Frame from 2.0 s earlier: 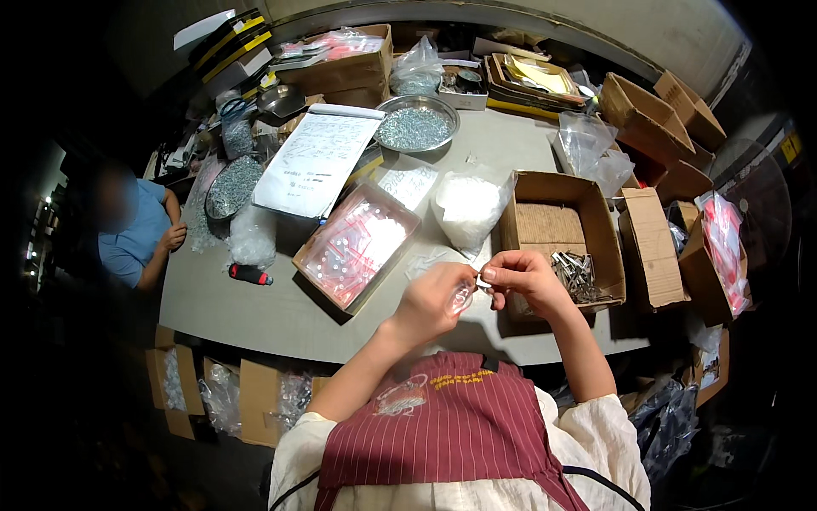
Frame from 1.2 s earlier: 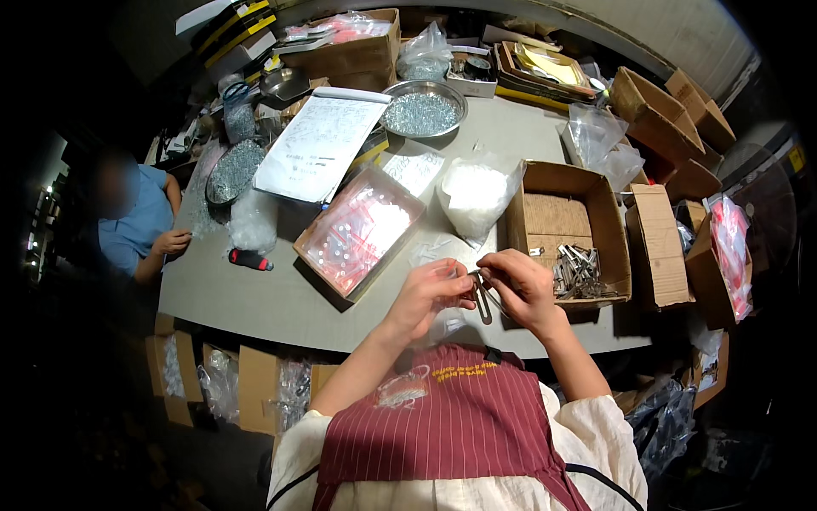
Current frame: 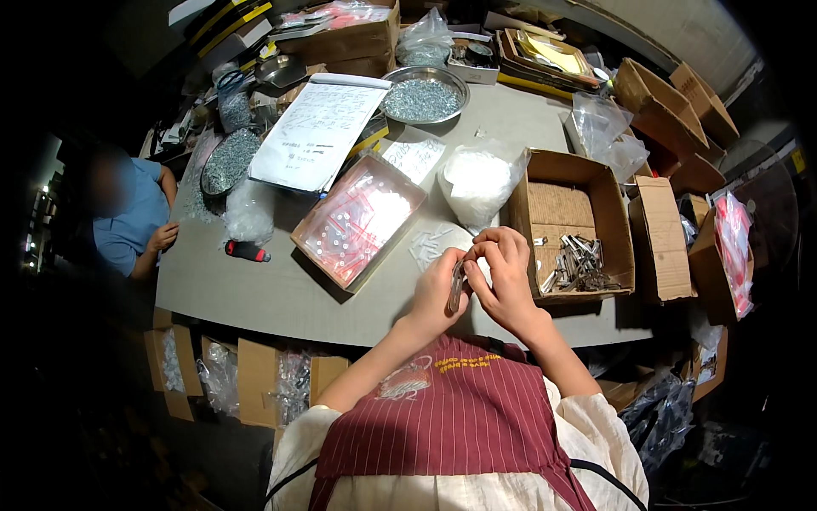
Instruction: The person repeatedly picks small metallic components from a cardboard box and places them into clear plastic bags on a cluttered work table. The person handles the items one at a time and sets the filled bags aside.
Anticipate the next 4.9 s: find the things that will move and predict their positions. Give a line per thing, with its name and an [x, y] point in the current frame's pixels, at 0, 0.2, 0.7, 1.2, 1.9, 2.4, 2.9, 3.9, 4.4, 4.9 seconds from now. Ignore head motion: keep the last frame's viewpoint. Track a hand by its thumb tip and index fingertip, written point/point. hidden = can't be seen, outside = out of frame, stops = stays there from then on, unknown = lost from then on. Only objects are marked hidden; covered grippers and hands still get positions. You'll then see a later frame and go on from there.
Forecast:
small clear zip bag: [457, 291] [459, 291] [454, 279] [453, 269] [372, 283] [286, 377] hidden hidden hidden hidden
small clear zip bag: hidden hidden hidden hidden hidden hidden [364, 278] [400, 334] [449, 310] [467, 302]
slotted metal brackets: [456, 287] [459, 290] [454, 279] [458, 273] [369, 288] hidden hidden hidden hidden hidden
white plastic wall plugs: hidden hidden hidden hidden hidden hidden hidden [449, 269] [460, 303] hidden
left hand: [467, 280]/[466, 261] [470, 282]/[470, 264] [469, 291]/[468, 261] [444, 257]/[448, 250] [358, 274]/[359, 273] [266, 368]/[268, 364] [350, 292]/[346, 280] [398, 319]/[397, 318] [448, 315]/[437, 310] [469, 307]/[475, 281]
right hand: [472, 267]/[476, 255] [471, 271]/[471, 255] [470, 282]/[467, 275] [468, 259]/[470, 251] [398, 275]/[402, 269] [358, 235]/[360, 220] [377, 273]/[371, 273] [458, 271]/[464, 265] [464, 305]/[465, 297] [496, 330]/[475, 310]

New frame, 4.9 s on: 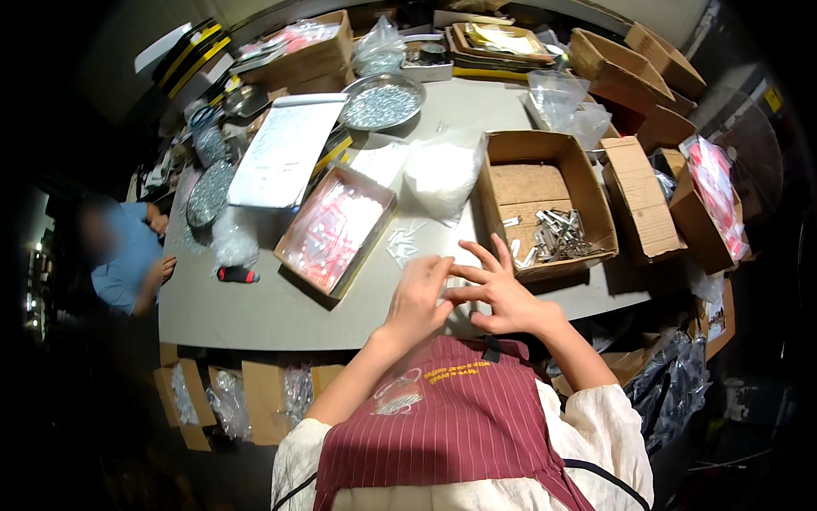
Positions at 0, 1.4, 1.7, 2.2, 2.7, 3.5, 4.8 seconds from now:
small clear zip bag: [446, 289] [421, 273] [412, 277] [428, 274] [452, 262] [420, 263] [280, 351]
slotted metal brackets: hidden [489, 226] [490, 230] [497, 189] [459, 252] [421, 274] [287, 350]
left hand: [449, 293]/[449, 266] [438, 272]/[430, 267] [428, 276]/[421, 271] [444, 272]/[438, 265] [471, 267]/[470, 253] [419, 259]/[423, 247] [265, 352]/[268, 353]
right hand: [479, 312]/[454, 296] [497, 205]/[495, 206] [484, 209]/[482, 212] [495, 189]/[494, 191] [468, 261]/[455, 240] [445, 256]/[442, 242] [316, 270]/[316, 256]

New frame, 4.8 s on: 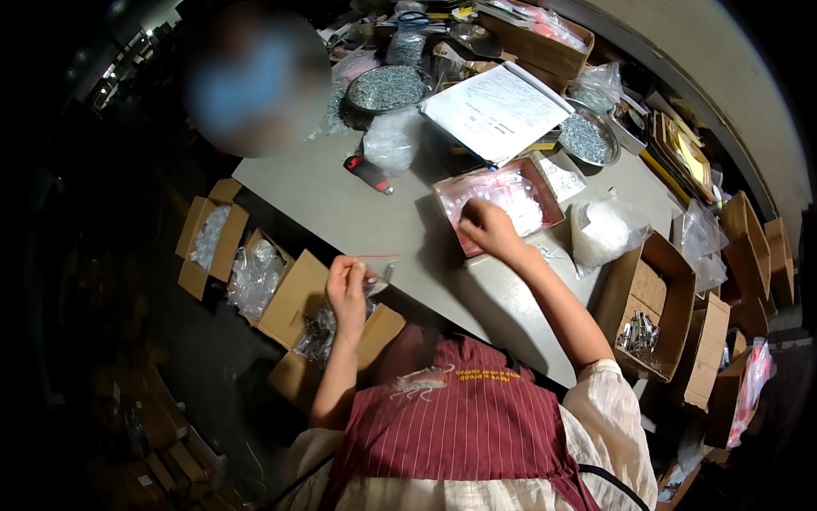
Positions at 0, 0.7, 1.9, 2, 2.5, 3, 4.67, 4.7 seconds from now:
small clear zip bag: hidden [505, 224] [481, 321] [488, 313] [520, 309] [550, 324] [538, 302] [538, 301]
white plastic wall plugs: hidden hidden [539, 278] [542, 282] [545, 305] [553, 323] hidden hidden
left hand: [360, 264]/[362, 266] [467, 258]/[463, 235] [483, 302]/[489, 300] [487, 300]/[491, 300] [520, 311]/[512, 308] [546, 329]/[554, 314] [544, 311]/[544, 302] [544, 311]/[544, 302]
right hand: [460, 228]/[466, 217] [525, 225]/[523, 223] [537, 285]/[545, 285] [540, 290]/[548, 289] [543, 311]/[548, 307] [565, 332]/[571, 318] [622, 320]/[625, 318] [624, 317]/[626, 313]

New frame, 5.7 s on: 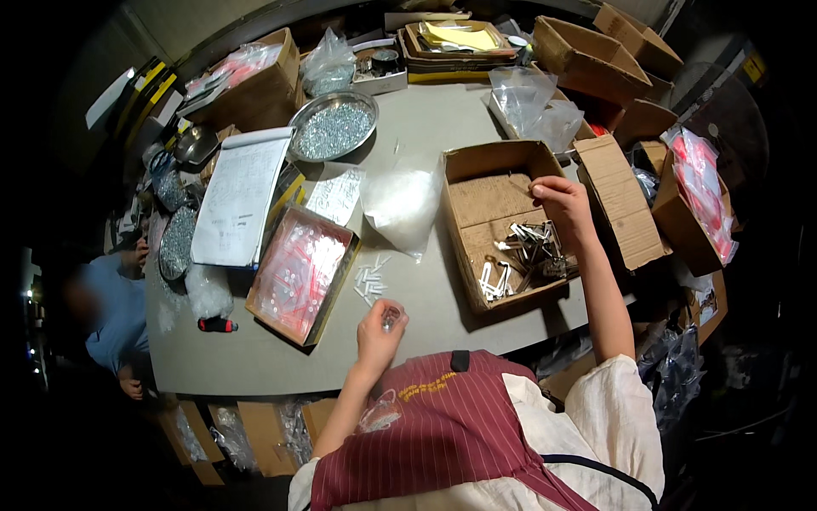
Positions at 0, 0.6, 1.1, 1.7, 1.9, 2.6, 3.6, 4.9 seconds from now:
small clear zip bag: [391, 318] [393, 320] [392, 323] [424, 301] [421, 307] [380, 310] [257, 388] hidden
slotted metal brackets: [522, 185] [476, 248] [477, 249] [425, 285] [422, 297] [391, 320] [264, 392] hidden
left hand: [405, 316]/[398, 311] [406, 320]/[398, 315] [405, 322]/[399, 316] [433, 309]/[425, 298] [432, 315]/[423, 301] [364, 298]/[364, 288] [245, 391]/[247, 391] [285, 316]/[284, 312]
right hand: [531, 195]/[527, 195] [486, 253]/[482, 250] [498, 264]/[492, 257] [439, 321]/[424, 308] [447, 327]/[423, 316] [391, 297]/[388, 283] [297, 297]/[302, 286] [378, 278]/[382, 269]

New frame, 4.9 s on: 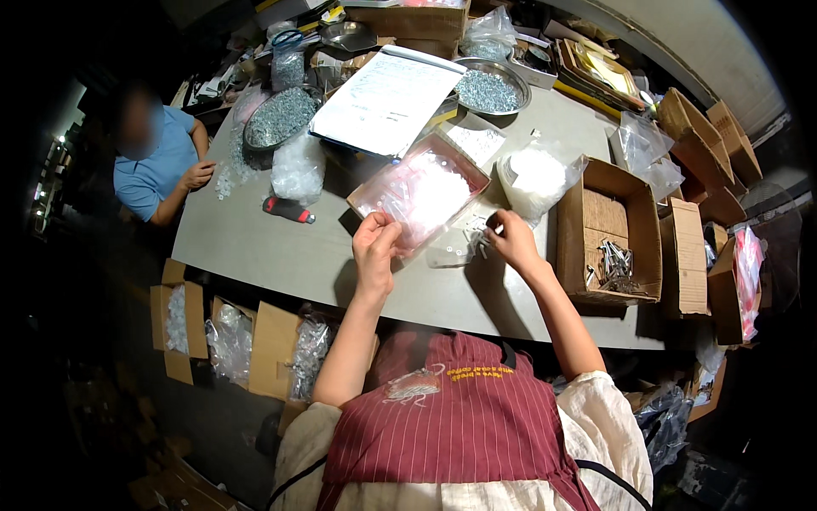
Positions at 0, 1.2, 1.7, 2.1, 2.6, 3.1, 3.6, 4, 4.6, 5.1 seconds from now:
small clear zip bag: [398, 216] [466, 266] [503, 279] [513, 278] [506, 282] [466, 271] [485, 274] [471, 279] [482, 274] [536, 259]
slotted metal brackets: hidden hidden hidden hidden hidden [603, 247] [575, 256] [592, 246] [588, 251] [546, 246]
white plastic wall plugs: hidden [501, 251] [517, 275] hidden hidden hidden hidden hidden hidden hidden
left hand: [398, 224]/[397, 221] [473, 270]/[460, 264] [501, 288]/[503, 271] [516, 285]/[524, 262] [513, 286]/[512, 277] [481, 274]/[476, 268] [497, 277]/[493, 272] [485, 281]/[481, 275] [494, 278]/[490, 270] [536, 269]/[543, 255]
right hand: [484, 233]/[489, 226] [507, 257]/[510, 252] [532, 284]/[523, 268] [536, 320]/[516, 295] [581, 265]/[582, 256] [607, 254]/[608, 252] [579, 267]/[575, 259] [603, 256]/[603, 254] [600, 267]/[598, 262] [560, 278]/[547, 263]

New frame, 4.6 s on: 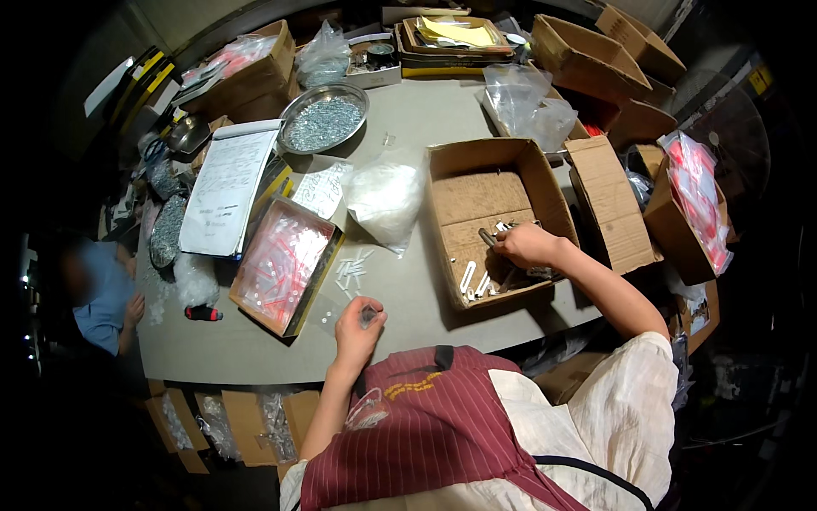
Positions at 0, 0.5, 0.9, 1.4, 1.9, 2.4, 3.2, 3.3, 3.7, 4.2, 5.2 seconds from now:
small clear zip bag: [369, 317] [401, 292] [377, 297] [334, 321] [263, 361] [262, 405] hidden hidden hidden hidden hidden
small clear zip bag: [325, 316] [325, 316] [325, 316] [325, 316] [325, 316] [325, 316] [368, 350] [376, 347] [366, 332] [379, 329] [383, 323]
slotted metal brackets: [489, 239] [400, 278] [381, 295] [342, 328] [270, 372] [262, 407] hidden hidden hidden hidden hidden
left hand: [382, 315]/[376, 310] [406, 301]/[406, 285] [392, 299]/[387, 275] [320, 302]/[323, 300] [241, 361]/[246, 356] [246, 410]/[247, 398] [347, 346]/[344, 337] [357, 343]/[355, 336] [359, 319]/[355, 320] [385, 326]/[372, 328] [392, 324]/[381, 321]
right hand: [508, 251]/[504, 246] [419, 311]/[402, 299] [407, 297]/[391, 289] [334, 300]/[339, 287] [286, 335]/[292, 329] [373, 318]/[363, 315] [370, 347]/[362, 333] [381, 342]/[371, 330] [498, 240]/[500, 228] [527, 260]/[526, 244] [503, 211]/[501, 201]

